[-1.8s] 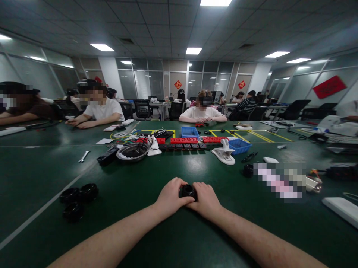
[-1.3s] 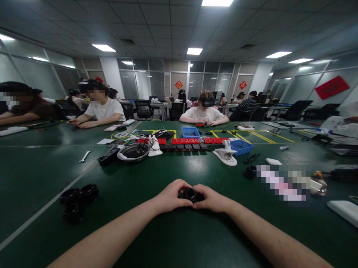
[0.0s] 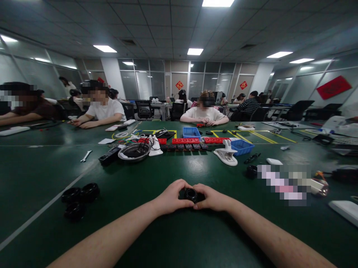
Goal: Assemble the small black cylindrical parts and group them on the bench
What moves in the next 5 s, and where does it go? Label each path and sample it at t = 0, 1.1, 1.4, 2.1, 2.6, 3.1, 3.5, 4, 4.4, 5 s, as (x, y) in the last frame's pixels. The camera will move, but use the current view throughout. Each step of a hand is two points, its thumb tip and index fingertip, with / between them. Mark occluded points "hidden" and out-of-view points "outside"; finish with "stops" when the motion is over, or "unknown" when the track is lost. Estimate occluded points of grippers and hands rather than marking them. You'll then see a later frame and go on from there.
right hand: (195, 210)/(188, 198) (192, 211)/(188, 195) (193, 209)/(189, 198) (187, 206)/(192, 194) (195, 210)/(189, 196) (194, 209)/(190, 197) (189, 206)/(195, 196) (195, 210)/(188, 198) (196, 209)/(190, 200) (189, 204)/(194, 195)

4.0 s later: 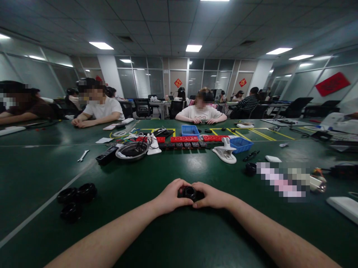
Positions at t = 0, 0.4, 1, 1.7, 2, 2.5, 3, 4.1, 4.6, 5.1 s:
right hand: (194, 208)/(187, 196) (194, 208)/(188, 198) (187, 203)/(193, 194) (194, 206)/(188, 196) (193, 206)/(189, 197) (186, 206)/(190, 192) (195, 207)/(188, 197) (189, 205)/(186, 190) stops

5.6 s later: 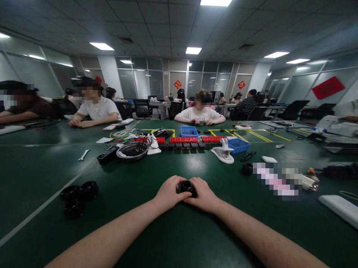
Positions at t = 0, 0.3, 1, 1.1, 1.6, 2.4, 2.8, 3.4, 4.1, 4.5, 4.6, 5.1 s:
left hand: (190, 194)/(187, 184) (188, 197)/(188, 185) (189, 198)/(189, 186) (190, 198)/(189, 186) (189, 196)/(187, 184) (189, 197)/(188, 185) (190, 197)/(188, 185) (189, 192)/(184, 182) (188, 196)/(188, 184) (188, 196)/(189, 184) (189, 196)/(189, 184) (191, 202)/(189, 189)

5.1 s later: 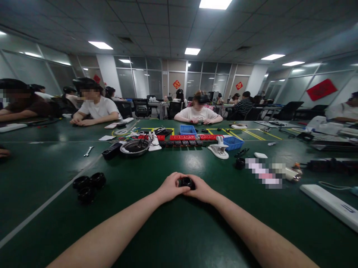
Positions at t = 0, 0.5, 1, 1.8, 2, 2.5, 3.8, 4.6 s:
right hand: (185, 193)/(184, 180) (192, 197)/(186, 189) (185, 193)/(191, 187) (191, 198)/(185, 190) (190, 198)/(186, 190) (184, 193)/(189, 184) (187, 198)/(191, 188) (190, 199)/(187, 191)

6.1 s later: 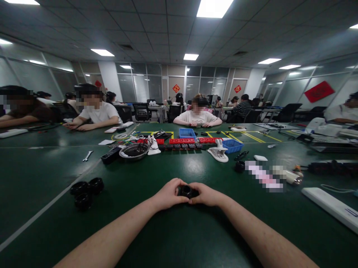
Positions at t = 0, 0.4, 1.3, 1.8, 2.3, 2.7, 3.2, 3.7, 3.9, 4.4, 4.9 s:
right hand: (190, 204)/(185, 196) (185, 202)/(189, 192) (190, 203)/(183, 193) (187, 202)/(188, 192) (189, 203)/(184, 192) (190, 203)/(187, 195) (184, 198)/(189, 190) (191, 203)/(185, 195) (191, 204)/(186, 196) (189, 206)/(187, 194) (186, 206)/(185, 190)

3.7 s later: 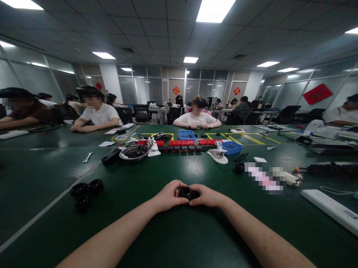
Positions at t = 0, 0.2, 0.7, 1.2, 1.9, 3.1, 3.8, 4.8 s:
right hand: (190, 205)/(185, 197) (191, 206)/(185, 197) (189, 208)/(187, 196) (185, 208)/(185, 192) (190, 206)/(187, 197) (191, 205)/(188, 199) (183, 199)/(189, 193) (187, 208)/(190, 196)

